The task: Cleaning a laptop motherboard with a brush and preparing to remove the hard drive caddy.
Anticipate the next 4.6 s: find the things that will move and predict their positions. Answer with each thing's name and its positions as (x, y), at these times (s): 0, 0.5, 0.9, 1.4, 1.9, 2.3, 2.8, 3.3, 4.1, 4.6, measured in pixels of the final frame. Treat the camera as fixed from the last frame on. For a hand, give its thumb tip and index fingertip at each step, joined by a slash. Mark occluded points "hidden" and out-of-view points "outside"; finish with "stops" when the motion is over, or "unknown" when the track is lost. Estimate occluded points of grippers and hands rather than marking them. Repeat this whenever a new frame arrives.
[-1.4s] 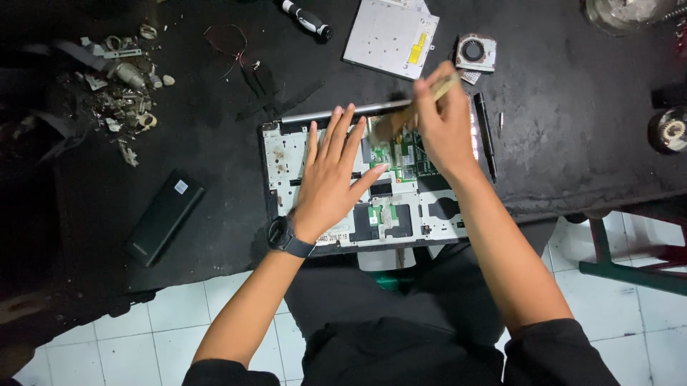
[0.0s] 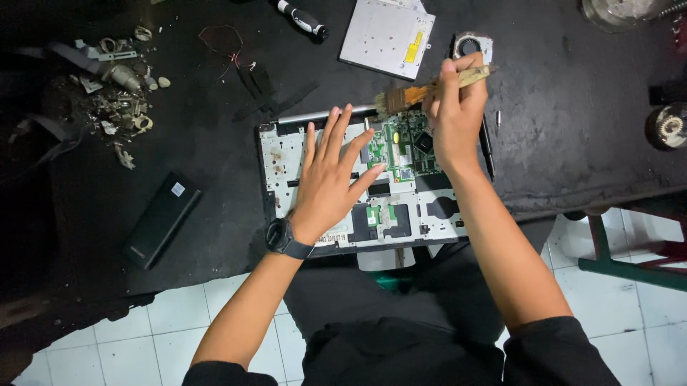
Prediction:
wooden-handled paintbrush: (432, 89) (430, 90) (433, 89) (435, 91) (412, 96) (413, 99) (425, 97) (429, 95) (433, 93) (414, 99)
left hand: (382, 168)/(375, 130) (380, 167)/(373, 130) (385, 151)/(374, 125) (384, 147)/(370, 125) (385, 166)/(362, 126) (382, 166)/(360, 141) (382, 165)/(371, 130) (382, 165)/(371, 127) (381, 169)/(370, 123) (385, 178)/(364, 120)
right hand: (448, 64)/(447, 82) (446, 64)/(447, 84) (451, 62)/(451, 84) (450, 63)/(451, 85) (415, 80)/(419, 97) (416, 80)/(419, 97) (440, 69)/(441, 88) (443, 68)/(446, 88) (447, 66)/(450, 87) (426, 76)/(425, 96)

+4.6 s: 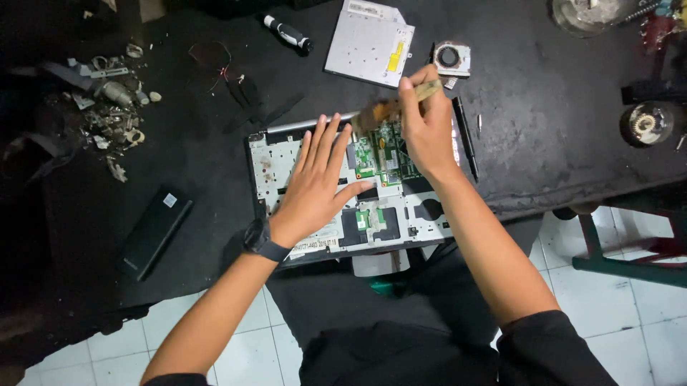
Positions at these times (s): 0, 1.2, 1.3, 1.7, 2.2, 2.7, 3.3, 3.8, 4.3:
wooden-handled paintbrush: (396, 105) (391, 108) (390, 109) (419, 91) (498, 66) (537, 141) (555, 125) (549, 117) (549, 117)
slim black pen-style screwdriver: (466, 136) (466, 136) (466, 136) (466, 136) (466, 136) (466, 136) (466, 136) (461, 136) (514, 103)
right hand: (406, 83)/(406, 101) (398, 85)/(403, 100) (396, 89)/(400, 104) (435, 71)/(435, 87) (510, 60)/(521, 68) (543, 143)/(550, 147) (567, 123)/(585, 124) (468, 146)/(480, 144) (511, 122)/(527, 94)

